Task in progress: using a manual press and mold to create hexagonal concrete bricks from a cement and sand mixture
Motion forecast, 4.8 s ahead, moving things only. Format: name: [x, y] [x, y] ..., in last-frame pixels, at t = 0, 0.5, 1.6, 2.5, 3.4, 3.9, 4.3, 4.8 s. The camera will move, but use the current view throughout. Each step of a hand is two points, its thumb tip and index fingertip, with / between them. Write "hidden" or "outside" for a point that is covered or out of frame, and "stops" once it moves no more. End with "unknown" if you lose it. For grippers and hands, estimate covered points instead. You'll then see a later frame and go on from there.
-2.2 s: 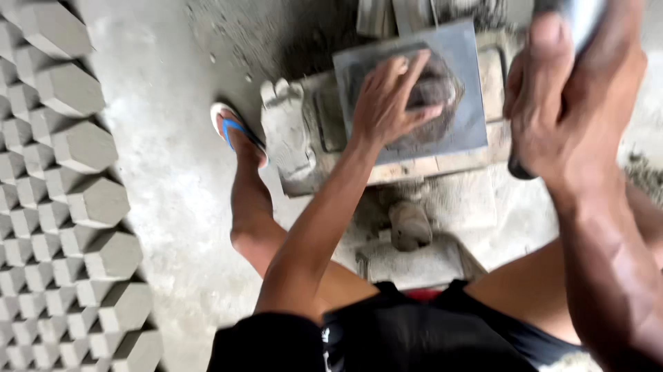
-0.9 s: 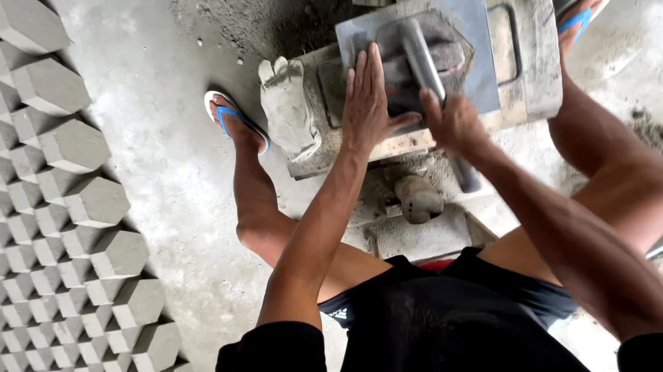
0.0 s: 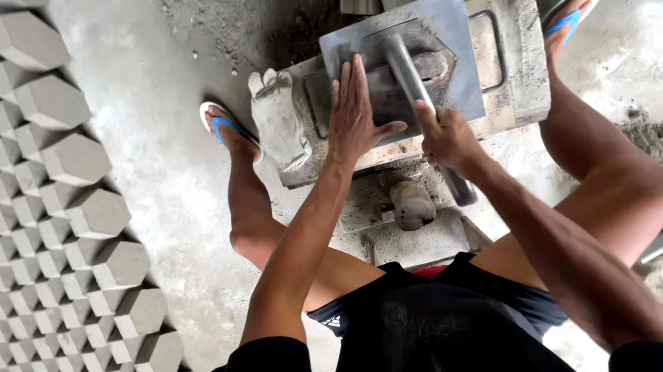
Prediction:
steel pipe: [430, 117] [520, 23] [502, 79] stops
square metal mold with hexagonal cavity and handles: [402, 74] [398, 82] [420, 145] [414, 196] [386, 191] stops
dark hexagonal press lid with handle: [404, 74] [401, 86] [414, 138] [434, 258] [403, 208] [286, 131] [280, 124] [280, 124]
hexagonal concrete brick: hidden hidden hidden [417, 248] [417, 248] [417, 248] [417, 248] [415, 202]
left hand: [408, 132]/[358, 64] [306, 75]/[310, 86] [263, 116]/[246, 105] [350, 201]/[342, 196] [404, 227]/[391, 195] [295, 143]/[264, 113] [339, 202]/[339, 191] [339, 195]/[369, 193]
right hand: [421, 106]/[422, 136] [513, 61]/[533, 51] [498, 153]/[489, 155] [473, 186]/[472, 194] [413, 224]/[394, 206] [309, 139]/[284, 118] [484, 152]/[489, 149] [468, 155]/[449, 164]

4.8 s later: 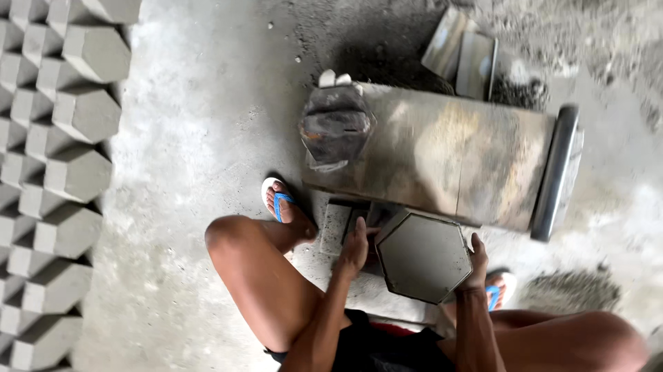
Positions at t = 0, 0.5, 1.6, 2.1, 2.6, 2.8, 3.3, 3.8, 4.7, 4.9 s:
hexagonal concrete brick: [424, 256] hidden outside outside outside outside outside hidden hidden hidden
flat dark hexagonal base plate: hidden hidden hidden hidden outside outside [108, 362] outside [217, 267] [322, 237]
left hand: [358, 216]/[380, 228] outside outside outside outside outside outside outside [136, 233]/[154, 207] [261, 186]/[273, 162]

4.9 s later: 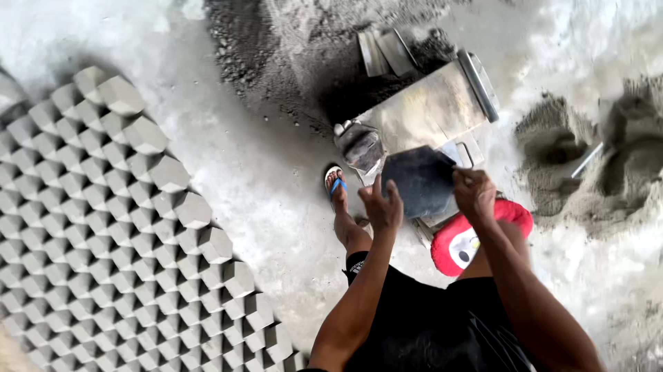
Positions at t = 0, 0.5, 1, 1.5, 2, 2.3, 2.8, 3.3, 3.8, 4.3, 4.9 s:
square metal mold with hexagonal cavity and handles: [451, 160] [451, 160] [451, 160] [451, 195] [433, 123] [428, 113] [417, 104] stops
flat dark hexagonal base plate: [420, 182] [460, 116] [424, 115] [424, 115] hidden hidden hidden hidden hidden hidden hidden
small metal scoop plate: [373, 53] [373, 53] [373, 53] [373, 53] [373, 53] [373, 53] [373, 53] [373, 53] [373, 53] [359, 33] [361, 43]
small metal scoop plate: [398, 51] [398, 51] [398, 51] [398, 51] [398, 51] [398, 51] [398, 51] [398, 51] [398, 51] [424, 3] [406, 31]
left hand: [390, 182]/[379, 174] [443, 121]/[428, 117] [402, 175]/[402, 181] [398, 208]/[404, 212] [380, 141]/[378, 143] [400, 125]/[382, 121] [403, 121]/[382, 114] [402, 125]/[383, 119] [355, 65]/[349, 67] [348, 42]/[344, 43] [356, 61]/[354, 56]
right hand: [453, 175]/[452, 169] [490, 105]/[487, 107] [475, 150]/[478, 160] [493, 164]/[487, 166] [475, 84]/[470, 95] [469, 77]/[468, 87] [464, 69]/[461, 73] [462, 82]/[464, 83] [406, 38]/[409, 29] [430, 5]/[426, 3] [411, 47]/[412, 45]

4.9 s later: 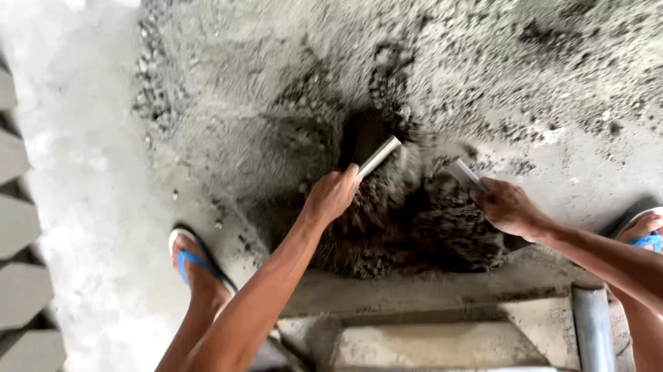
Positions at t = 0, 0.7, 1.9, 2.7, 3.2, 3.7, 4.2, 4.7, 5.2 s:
small metal scoop plate: [373, 162] [339, 205] outside outside [371, 342] [397, 249] [390, 247] [383, 246] [377, 244]
small metal scoop plate: [471, 181] [442, 187] outside hidden outside [431, 262] [423, 344] outside outside
left hand: [357, 184]/[358, 171] [346, 229]/[336, 239] outside/[329, 371] outside [327, 301]/[331, 284] [396, 216]/[386, 221] outside outside outside
right hand: [471, 198]/[474, 189] [453, 205]/[448, 215] outside outside outside [428, 237]/[426, 226] outside outside outside

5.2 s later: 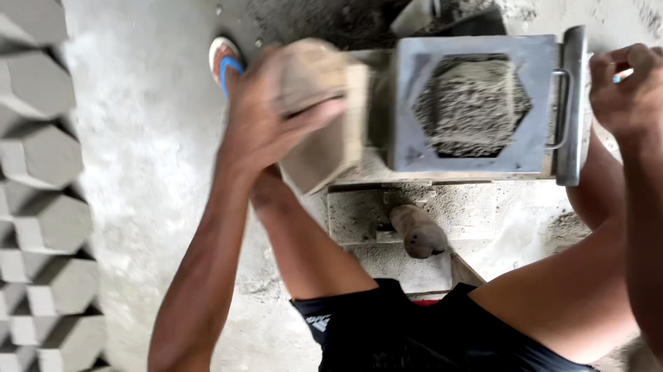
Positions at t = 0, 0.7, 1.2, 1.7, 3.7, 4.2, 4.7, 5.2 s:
steel pipe: [571, 103] [584, 134] [533, 155] [548, 152] hidden hidden [568, 110] [568, 110]
wooden hexagonal tamper: [319, 114] [496, 96] [484, 93] [474, 97] hidden [282, 260] [283, 267] hidden
left hand: [343, 103]/[319, 46] [510, 126]/[507, 71] [439, 100]/[444, 56] [434, 108]/[443, 69] unknown
right hand: [605, 51]/[609, 64] [582, 101]/[570, 102] [540, 101]/[536, 112] [530, 88]/[514, 143] [300, 100]/[318, 98] [229, 237]/[216, 232] [469, 92]/[480, 48] outside

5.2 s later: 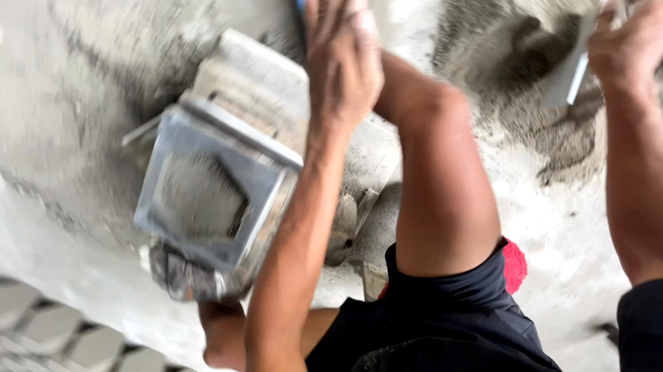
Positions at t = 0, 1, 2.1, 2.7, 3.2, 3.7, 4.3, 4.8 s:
wide metal scraper plate: [573, 64] [540, 140] [205, 161] [185, 198] [196, 227] [197, 115] [226, 160] [173, 227]
left hand: [362, 17]/outside [585, 46]/[579, 36] [179, 209]/[151, 204] [149, 295]/[128, 273] [144, 321]/[129, 298] [170, 224]/[142, 216] [181, 214]/[152, 210] [141, 251]/[120, 234]
right hand: outside/[631, 4] [529, 139]/[528, 139] [227, 191]/[254, 201] [174, 181]/[164, 190] [171, 221]/[174, 206] [182, 90]/[178, 104] [212, 138]/[210, 135] [182, 228]/[208, 234]

